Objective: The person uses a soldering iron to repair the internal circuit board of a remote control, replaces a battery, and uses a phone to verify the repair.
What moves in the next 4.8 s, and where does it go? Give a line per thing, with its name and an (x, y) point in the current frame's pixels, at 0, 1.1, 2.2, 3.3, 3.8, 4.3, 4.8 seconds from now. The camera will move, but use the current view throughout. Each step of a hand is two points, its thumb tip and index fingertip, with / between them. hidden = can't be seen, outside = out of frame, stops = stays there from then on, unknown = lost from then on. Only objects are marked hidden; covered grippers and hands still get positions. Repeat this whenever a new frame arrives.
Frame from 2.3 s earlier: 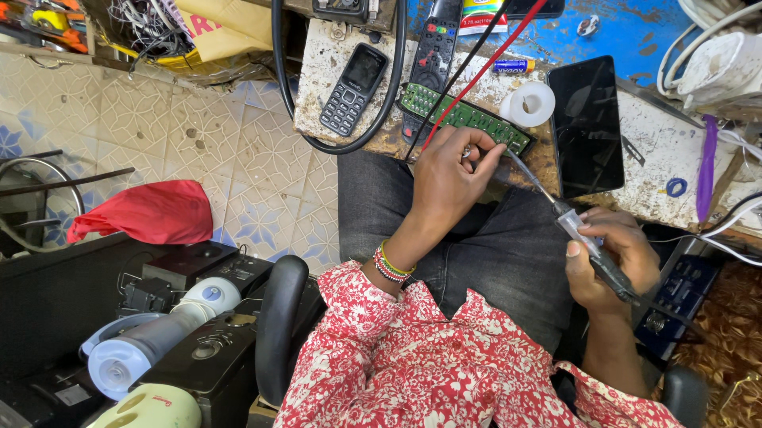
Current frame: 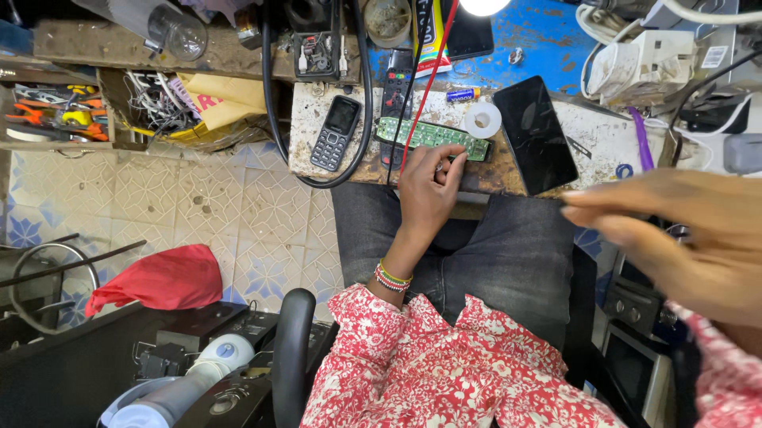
soldering iron: hidden hidden hidden hidden hidden (587, 238) (530, 224)
small metal blade: (579, 146) (522, 172) hidden (582, 147) stops
left hand: (462, 157)/(461, 150) (459, 160)/(458, 148) (459, 163)/(456, 157) (465, 154)/(454, 154) (457, 160)/(447, 161) stops
right hand: (575, 196)/(561, 181) (533, 183)/(533, 163) (520, 153)/(519, 144) unknown

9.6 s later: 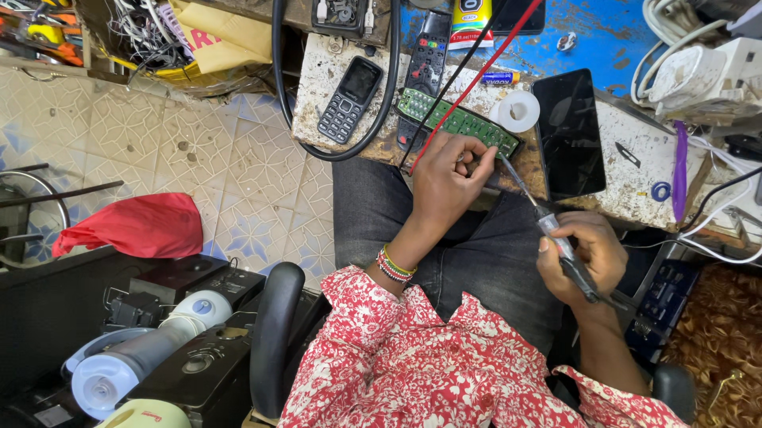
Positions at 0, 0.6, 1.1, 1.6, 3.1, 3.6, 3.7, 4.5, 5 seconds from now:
soldering iron: (554, 231) (551, 231) (553, 231) (591, 223) hidden hidden hidden hidden hidden
small metal blade: (629, 155) (629, 155) (629, 155) (629, 155) (629, 155) (629, 155) (629, 155) (629, 155) (602, 204)
left hand: (491, 149)/(482, 157) (492, 148)/(483, 155) (492, 149)/(483, 156) (491, 148)/(482, 156) (499, 151)/(488, 141) stops
right hand: (547, 235)/(558, 232) (543, 233)/(553, 231) (544, 235)/(554, 232) (592, 231)/(605, 229) unknown

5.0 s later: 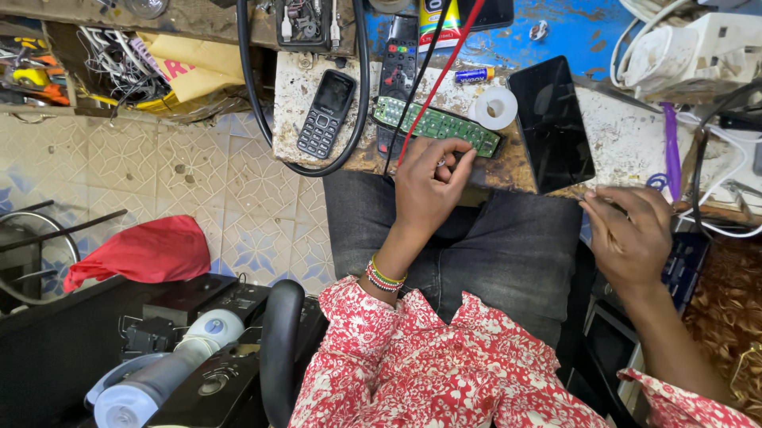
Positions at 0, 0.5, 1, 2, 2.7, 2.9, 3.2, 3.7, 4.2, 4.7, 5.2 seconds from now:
small metal blade: (589, 193) (502, 171) (491, 147) (488, 146) (482, 147) (483, 147) (482, 147) (482, 148) (482, 149) (492, 146) hidden
left hand: (468, 152)/(468, 147) (470, 159)/(471, 135) (473, 152)/(477, 132) (471, 150)/(472, 143) (468, 151)/(472, 145) (470, 150)/(477, 144) (470, 151)/(476, 145) (470, 151)/(475, 147) (470, 150)/(476, 145) (472, 151)/(473, 142) (461, 176)/(454, 165)
right hand: (588, 199)/(588, 198) (509, 179)/(512, 161) (494, 146)/(493, 137) (496, 147)/(492, 138) (492, 146)/(488, 139) (492, 146)/(488, 139) (491, 147)/(487, 140) (491, 148)/(486, 139) (493, 148)/(488, 139) (499, 148)/(495, 138) (474, 161)/(505, 128)

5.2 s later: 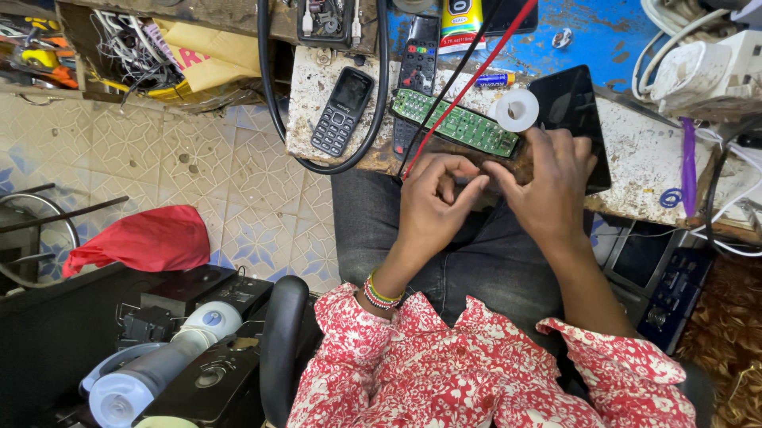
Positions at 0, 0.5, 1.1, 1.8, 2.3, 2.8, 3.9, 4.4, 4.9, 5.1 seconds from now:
remote control with exposed green circuit board: (456, 124) (561, 178) (576, 258) (571, 259) (561, 258) (563, 256) (493, 172) (423, 214) (397, 234) (401, 235)
blue Kodak battery: (494, 80) (494, 80) (494, 80) (494, 80) (494, 80) (494, 80) (494, 80) (494, 80) (500, 103) (504, 118)
left hand: (482, 178)/(474, 166) (539, 243)/(551, 224) (539, 357)/(555, 326) (532, 357)/(551, 322) (531, 360)/(550, 317) (531, 362)/(537, 333) (480, 165)/(489, 135) (415, 196)/(443, 202) (380, 212)/(412, 234) (382, 209)/(414, 233)
right hand: (493, 164)/(528, 131) (532, 285)/(557, 266) (587, 374)/(559, 344) (572, 378)/(553, 341) (578, 384)/(552, 345) (550, 369)/(546, 338) (512, 233)/(508, 233) (510, 137)/(514, 125) (487, 69)/(488, 75) (504, 104)/(512, 84)

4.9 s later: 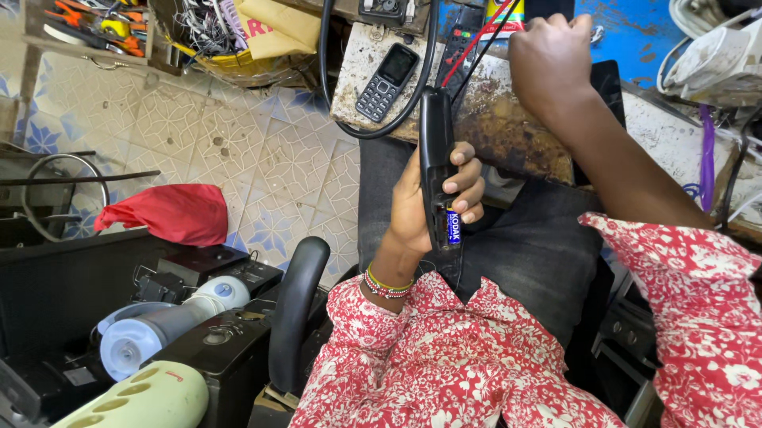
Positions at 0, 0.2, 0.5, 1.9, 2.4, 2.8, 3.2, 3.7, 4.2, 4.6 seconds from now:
remote control with exposed green circuit board: (438, 169) (441, 168) (459, 167) (474, 175) (489, 182) (472, 178) (471, 174) (468, 167) (468, 167) (454, 164)
black smartphone: (604, 107) (604, 107) (604, 107) (604, 107) (615, 118) (616, 159) (611, 182) (616, 166) (605, 178) (609, 158)
blue Kodak battery: (541, 71) (543, 74) (490, 227) hidden hidden hidden hidden hidden hidden hidden
left hand: (426, 144)/(453, 166) (430, 140)/(455, 163) (443, 141)/(476, 155) (466, 156)/(483, 165) (498, 191)/(501, 175) (482, 183)/(484, 167) (481, 182)/(482, 162) (477, 173)/(478, 149) (475, 203)/(485, 157) (466, 195)/(469, 158)
right hand: (526, 58)/(527, 63) (548, 57)/(556, 42) (478, 228)/(484, 209) (571, 165)/(607, 145) (574, 159)/(639, 121) (599, 188)/(615, 148) (623, 213)/(575, 165) (625, 176)/(552, 156) (635, 181)/(546, 167) (536, 235)/(576, 154)

